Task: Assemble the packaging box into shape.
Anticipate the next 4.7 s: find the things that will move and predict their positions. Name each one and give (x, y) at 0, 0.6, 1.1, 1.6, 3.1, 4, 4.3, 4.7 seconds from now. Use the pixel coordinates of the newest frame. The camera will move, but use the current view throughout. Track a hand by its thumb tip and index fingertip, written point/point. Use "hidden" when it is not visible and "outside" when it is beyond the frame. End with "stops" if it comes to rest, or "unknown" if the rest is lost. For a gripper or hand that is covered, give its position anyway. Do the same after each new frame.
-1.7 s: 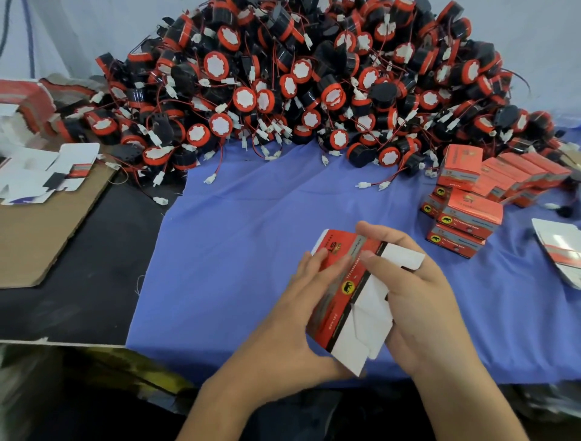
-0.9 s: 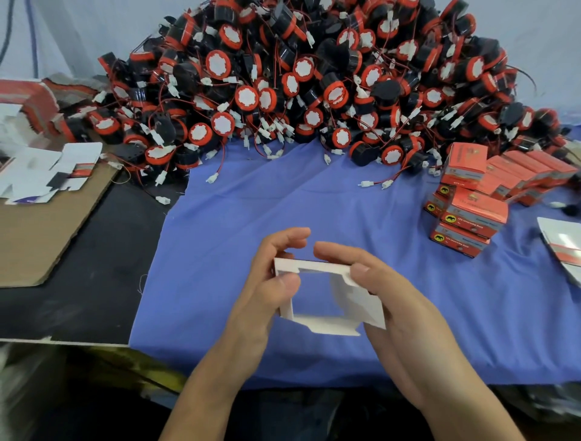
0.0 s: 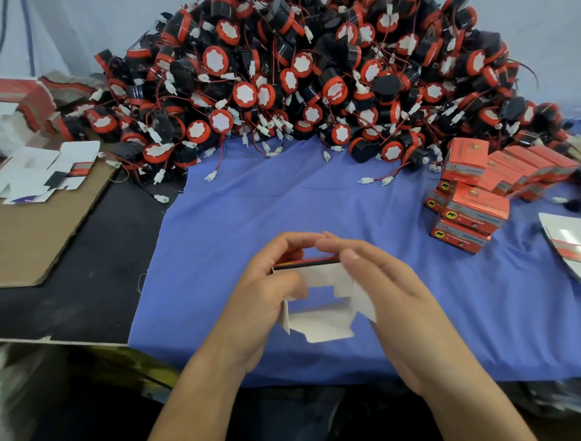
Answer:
red and white packaging box: (320, 296) (310, 275) (318, 281) (315, 281) (325, 280) (322, 274) (324, 250) (312, 255)
left hand: (302, 295)/(328, 251) (319, 270)/(317, 239) (317, 257)/(324, 252) (311, 253)/(319, 251) (306, 267)/(287, 215) (333, 304)/(287, 212) (325, 276)/(287, 211) (286, 262)/(293, 241)
right hand: (345, 259)/(315, 246) (349, 264)/(325, 237) (344, 269)/(332, 261) (356, 280)/(329, 281) (375, 260)/(333, 248) (335, 321)/(363, 217) (312, 295)/(339, 245) (305, 301)/(307, 258)

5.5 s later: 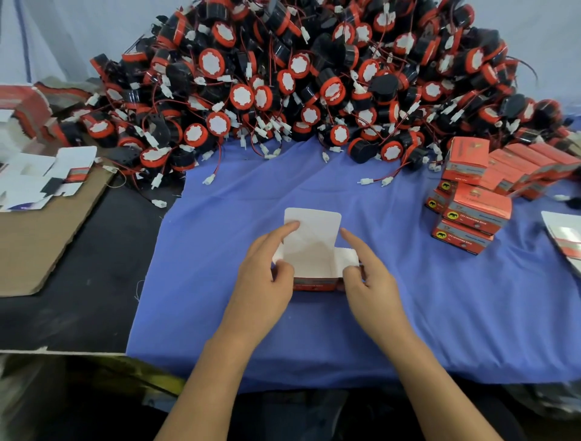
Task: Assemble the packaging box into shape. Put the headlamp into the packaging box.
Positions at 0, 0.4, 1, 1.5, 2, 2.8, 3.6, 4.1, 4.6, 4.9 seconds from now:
round red and black headlamp with wire: (361, 150) (361, 150) (361, 150) (361, 150) (361, 150) (347, 139) (299, 203) (300, 254) (303, 257) (297, 252)
left hand: (279, 264)/(299, 222) (282, 261)/(299, 225) (271, 242)/(288, 244) (264, 203)/(275, 199) (339, 151)/(343, 143) (349, 146)/(335, 144) (312, 215)/(311, 173) (299, 263)/(295, 245) (300, 258)/(306, 255) (292, 289)/(314, 262)
right hand: (352, 268)/(337, 232) (349, 279)/(327, 233) (342, 270)/(328, 226) (373, 235)/(363, 193) (353, 164)/(375, 140) (337, 164)/(363, 129) (363, 170)/(371, 173) (337, 231)/(337, 238) (326, 224)/(325, 227) (312, 233)/(309, 239)

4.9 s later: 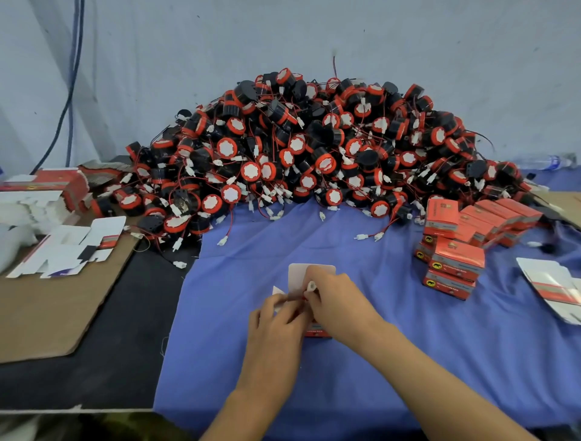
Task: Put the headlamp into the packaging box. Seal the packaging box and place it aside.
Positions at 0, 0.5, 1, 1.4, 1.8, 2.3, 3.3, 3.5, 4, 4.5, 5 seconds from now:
left hand: (301, 339)/(319, 313) (298, 324)/(310, 305) (301, 325)/(306, 314) (301, 328)/(310, 319) (296, 325)/(289, 309) (297, 327)/(274, 296) (297, 321)/(304, 311) (297, 319)/(289, 298) (297, 332)/(299, 308) (292, 323)/(300, 310) (283, 340)/(293, 311)
right hand: (316, 286)/(314, 292) (307, 285)/(308, 295) (297, 296)/(286, 301) (293, 301)/(291, 309) (293, 304)/(288, 320) (294, 311)/(293, 315) (334, 310)/(327, 289) (334, 320)/(321, 305) (325, 322)/(318, 298) (323, 319)/(317, 302) (326, 330)/(314, 309)

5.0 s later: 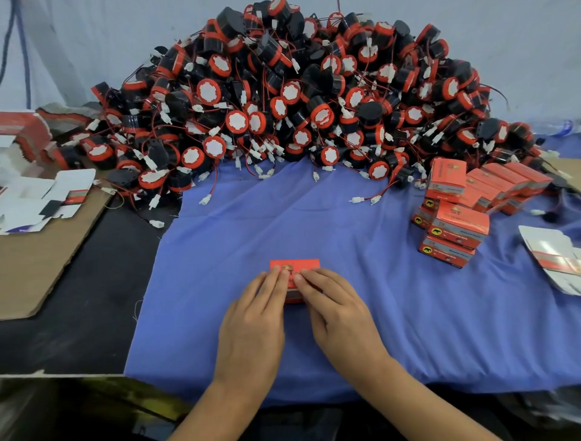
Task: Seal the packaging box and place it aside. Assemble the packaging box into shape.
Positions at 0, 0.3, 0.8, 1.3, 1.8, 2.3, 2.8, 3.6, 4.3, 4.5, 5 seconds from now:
red and white packaging box: (294, 280) (294, 279) (324, 255) (480, 197) (479, 203) stops
red and white packaging box: (554, 259) (554, 259) (554, 259) (554, 259) (554, 259) (554, 259) outside outside (398, 253) (334, 253) (295, 267)
left hand: (267, 306)/(279, 275) (264, 317)/(278, 279) (306, 280)/(302, 236) (450, 218)/(454, 179) (507, 265)/(530, 250) (557, 287)/(564, 282) (546, 269)/(538, 261) (568, 283)/outside (352, 287)/(330, 243) (315, 286)/(284, 238) (287, 296)/(272, 252)
right hand: (314, 296)/(301, 274) (312, 293)/(302, 275) (337, 273)/(345, 246) (479, 231)/(507, 203) (515, 252)/(532, 241) (560, 286)/(572, 275) (563, 292)/outside outside (424, 293)/(431, 245) (368, 293)/(366, 254) (309, 298)/(317, 266)

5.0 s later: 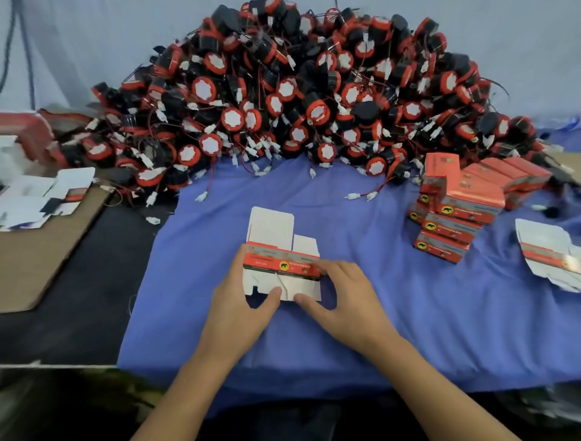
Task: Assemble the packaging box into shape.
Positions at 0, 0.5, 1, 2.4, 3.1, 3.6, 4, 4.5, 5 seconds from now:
red and white packaging box: (281, 261) (282, 262) (288, 263) (324, 268) (309, 261) (325, 263) (323, 273) (325, 286) (326, 293)
left hand: (277, 291)/(262, 247) (282, 298)/(256, 243) (291, 302)/(268, 240) (360, 317)/(330, 235) (287, 287)/(292, 237) (314, 264)/(313, 220) (294, 251)/(314, 236) (310, 282)/(327, 256) (294, 259)/(336, 258)
right hand: (299, 293)/(308, 262) (282, 291)/(294, 250) (291, 284)/(309, 260) (338, 214)/(308, 220) (324, 269)/(330, 242) (365, 228)/(325, 238) (337, 254)/(334, 234) (345, 283)/(339, 254) (352, 259)/(337, 265)

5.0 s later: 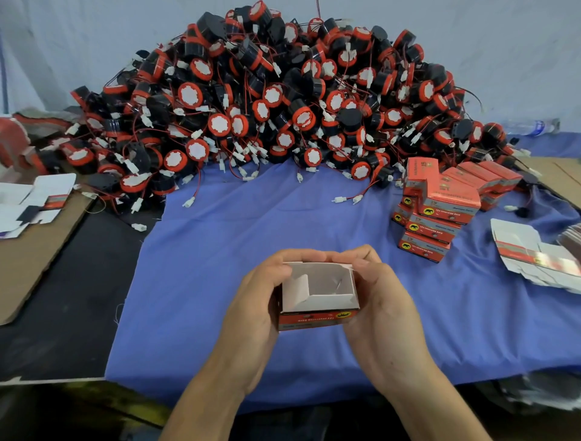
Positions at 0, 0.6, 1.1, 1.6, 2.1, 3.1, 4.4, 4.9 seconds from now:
red and white packaging box: (318, 295) (313, 298) (302, 302) (304, 304) (341, 334) (299, 280) (303, 297) (296, 292)
left hand: (286, 262)/(327, 260) (296, 287)/(318, 271) (286, 299)/(304, 283) (308, 305)/(305, 266) (303, 301)/(325, 275) (268, 271)/(278, 242) (280, 294)/(301, 273) (272, 301)/(296, 261)
right hand: (342, 261)/(327, 267) (340, 283)/(318, 272) (319, 294)/(304, 277) (316, 282)/(302, 266) (349, 276)/(329, 256) (316, 266)/(312, 252) (327, 272)/(316, 276) (310, 296)/(300, 268)

